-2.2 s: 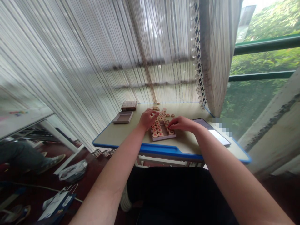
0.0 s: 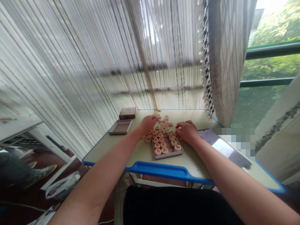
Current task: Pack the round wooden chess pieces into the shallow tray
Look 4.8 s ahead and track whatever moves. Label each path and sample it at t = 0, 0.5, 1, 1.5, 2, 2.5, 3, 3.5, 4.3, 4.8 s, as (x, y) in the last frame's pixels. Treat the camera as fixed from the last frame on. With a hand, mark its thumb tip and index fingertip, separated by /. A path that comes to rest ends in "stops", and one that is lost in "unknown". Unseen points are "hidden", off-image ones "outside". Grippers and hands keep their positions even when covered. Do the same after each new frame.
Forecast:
round wooden chess piece: hidden hidden (180, 133) (177, 132) (166, 137) (166, 138) (165, 137) stops
left hand: (158, 117)/(158, 123) (153, 120)/(155, 120) (152, 121)/(154, 120) (152, 122)/(153, 121) (151, 123)/(153, 123) (152, 123)/(154, 122) (153, 123)/(155, 122) (152, 122)/(154, 121) (156, 128)/(162, 129) (161, 129)/(162, 127)
right hand: (178, 129)/(177, 130) (179, 128)/(177, 126) (183, 132)/(179, 132) (178, 131)/(178, 130) (168, 140)/(165, 139) (167, 141)/(165, 141) (167, 139)/(165, 139) (166, 136)/(165, 137) (172, 127)/(169, 126) (172, 128)/(169, 127)

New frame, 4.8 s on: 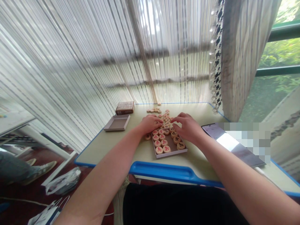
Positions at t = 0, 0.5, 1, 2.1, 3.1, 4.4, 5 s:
round wooden chess piece: (162, 123) (160, 119) (167, 120) (166, 131) hidden hidden hidden
round wooden chess piece: hidden hidden hidden hidden (167, 116) (168, 136) (168, 138)
left hand: (162, 125)/(163, 123) (163, 121)/(161, 119) (167, 120)/(166, 117) (156, 113)/(156, 113) (150, 110)/(151, 109) (153, 112)/(152, 116) (157, 114)/(154, 117)
right hand: (174, 124)/(171, 122) (174, 126)/(170, 123) (172, 124)/(168, 117) (167, 133)/(166, 129) (167, 115)/(166, 115) (168, 141)/(167, 139) (170, 141)/(167, 142)

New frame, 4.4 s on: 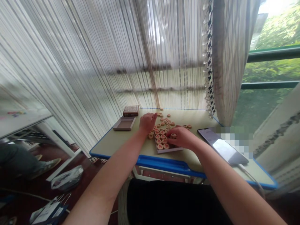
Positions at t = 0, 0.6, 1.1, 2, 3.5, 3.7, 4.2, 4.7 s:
left hand: (156, 115)/(155, 119) (159, 117)/(157, 120) (159, 118)/(156, 120) (156, 123)/(155, 123) (154, 121)/(158, 118) (159, 124)/(161, 123) (155, 123)/(159, 121) (161, 126)/(162, 124)
right hand: (168, 139)/(167, 138) (170, 140)/(167, 141) (171, 138)/(167, 137) (187, 124)/(185, 117) (172, 125)/(171, 124) stops

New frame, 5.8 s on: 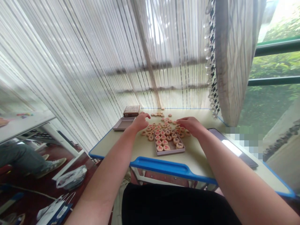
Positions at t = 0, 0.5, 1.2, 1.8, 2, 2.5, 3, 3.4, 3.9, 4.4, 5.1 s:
round wooden chess piece: hidden hidden (180, 127) (168, 136) (168, 136) (168, 136) hidden hidden hidden hidden hidden
round wooden chess piece: hidden hidden hidden hidden hidden hidden hidden hidden (145, 132) (146, 128) (158, 129)
left hand: (145, 122)/(150, 119) (147, 118)/(148, 120) (152, 118)/(153, 119) (151, 126)/(147, 124) (151, 126)/(147, 125) (143, 127)/(144, 128) (146, 134)/(144, 133) (146, 134)/(144, 133) (147, 133)/(144, 132) (147, 132)/(145, 129) (159, 134)/(157, 130)
right hand: (176, 122)/(176, 123) (179, 128)/(179, 127) (180, 131)/(178, 126) (172, 141)/(169, 138) (172, 140)/(167, 137) (172, 136)/(168, 130) (171, 131)/(168, 131) (169, 132)/(168, 131) (169, 131)/(169, 131) (168, 132)/(168, 131) (162, 131)/(161, 130)

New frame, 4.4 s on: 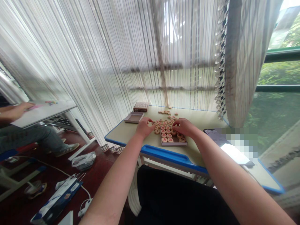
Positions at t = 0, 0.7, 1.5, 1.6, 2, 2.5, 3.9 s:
round wooden chess piece: (153, 122) (164, 123) (174, 137) stops
left hand: (154, 125)/(152, 123) (164, 128)/(163, 124) (161, 122)/(157, 121) (161, 122)/(157, 122) (155, 123)/(156, 121) (156, 125)/(157, 123) (157, 127)/(154, 126)
right hand: (173, 128)/(173, 127) (167, 125)/(166, 124) (178, 139)/(175, 140) (178, 139)/(175, 140) (178, 139)/(174, 140) (178, 140)/(174, 141) (175, 126)/(174, 126)

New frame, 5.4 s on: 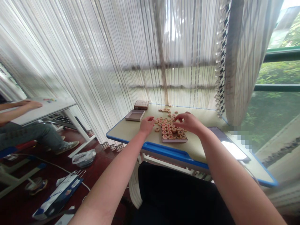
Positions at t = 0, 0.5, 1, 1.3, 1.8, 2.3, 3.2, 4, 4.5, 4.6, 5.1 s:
round wooden chess piece: (175, 119) (175, 134) (175, 133) (175, 134) (175, 134) hidden hidden hidden hidden hidden hidden
round wooden chess piece: hidden hidden hidden hidden (157, 124) (160, 121) (163, 121) (175, 125) (175, 133) stops
left hand: (155, 119)/(154, 117) (154, 120)/(154, 120) (153, 120)/(148, 114) (154, 123)/(156, 119) (158, 125)/(157, 124) (163, 123)/(162, 119) (162, 121)/(163, 121) (154, 121)/(154, 120) (157, 132)/(158, 128) (158, 133)/(159, 130) (159, 126)/(159, 128)
right hand: (174, 123)/(174, 121) (177, 136)/(178, 135) (177, 135)/(176, 135) (178, 130)/(175, 130) (177, 127)/(174, 125) (168, 124)/(167, 122) (166, 125)/(162, 121) (176, 127)/(175, 124) (178, 136)/(175, 133) (178, 135)/(175, 132) (176, 129)/(175, 130)

